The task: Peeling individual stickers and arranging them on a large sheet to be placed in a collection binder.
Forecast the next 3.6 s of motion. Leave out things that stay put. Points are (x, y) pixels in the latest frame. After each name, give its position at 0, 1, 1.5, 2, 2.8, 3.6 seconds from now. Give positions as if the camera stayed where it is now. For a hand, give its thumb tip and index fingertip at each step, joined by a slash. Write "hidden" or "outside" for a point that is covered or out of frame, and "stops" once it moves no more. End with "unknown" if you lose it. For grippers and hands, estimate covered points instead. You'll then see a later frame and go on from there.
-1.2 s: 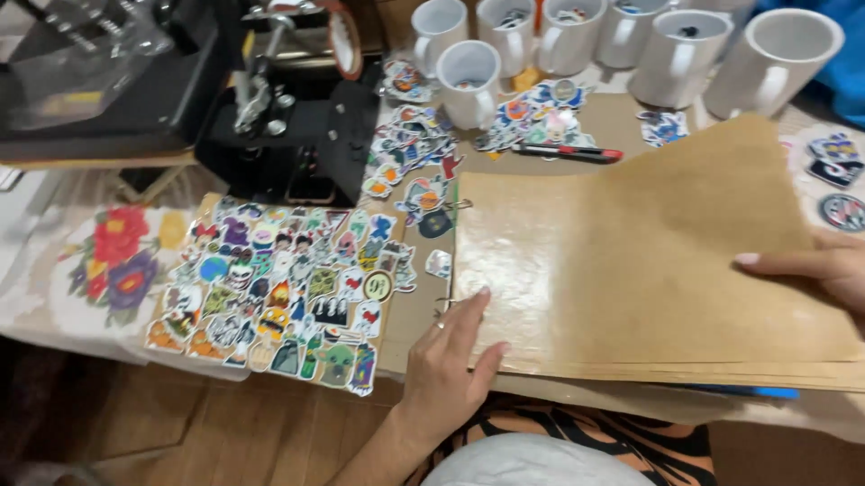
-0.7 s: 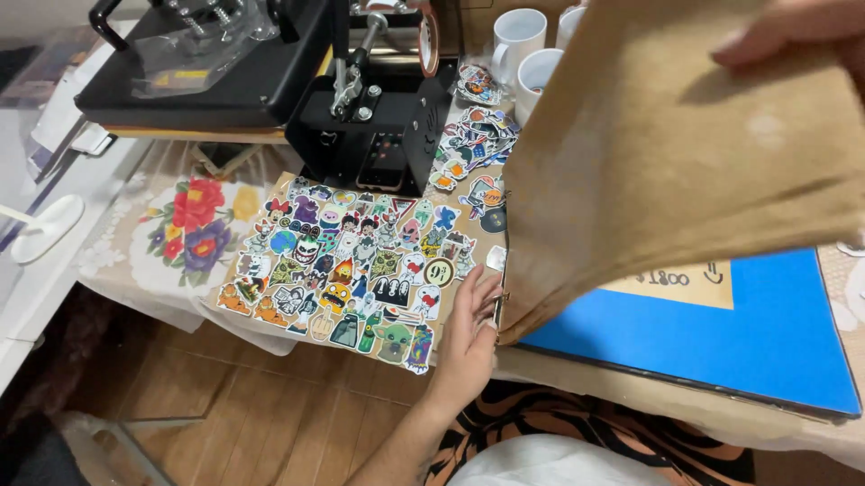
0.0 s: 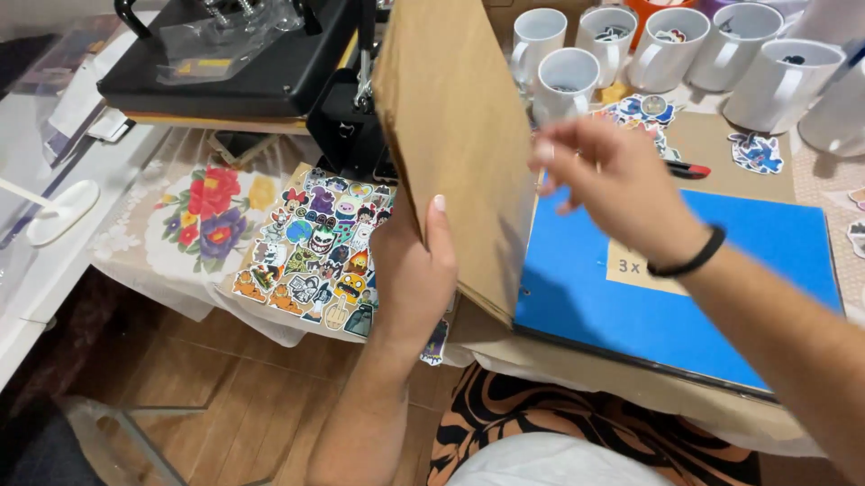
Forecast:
stack of brown paper sheets: (459, 155) (400, 172) (418, 164) (402, 158) (393, 177) (389, 171)
metal binder ring: hidden (517, 280) (515, 281) (521, 283) (535, 264) (544, 280)
left hand: (434, 201)/(432, 169) (348, 201)/(356, 201) (376, 195)/(388, 192) (363, 191)/(371, 190) (365, 215)/(364, 216) (363, 215)/(363, 215)
right hand: (540, 151)/(532, 148) (524, 277)/(528, 280) (520, 281)/(514, 283) (527, 286)/(525, 287) (556, 272)/(549, 270) (542, 282)/(533, 287)

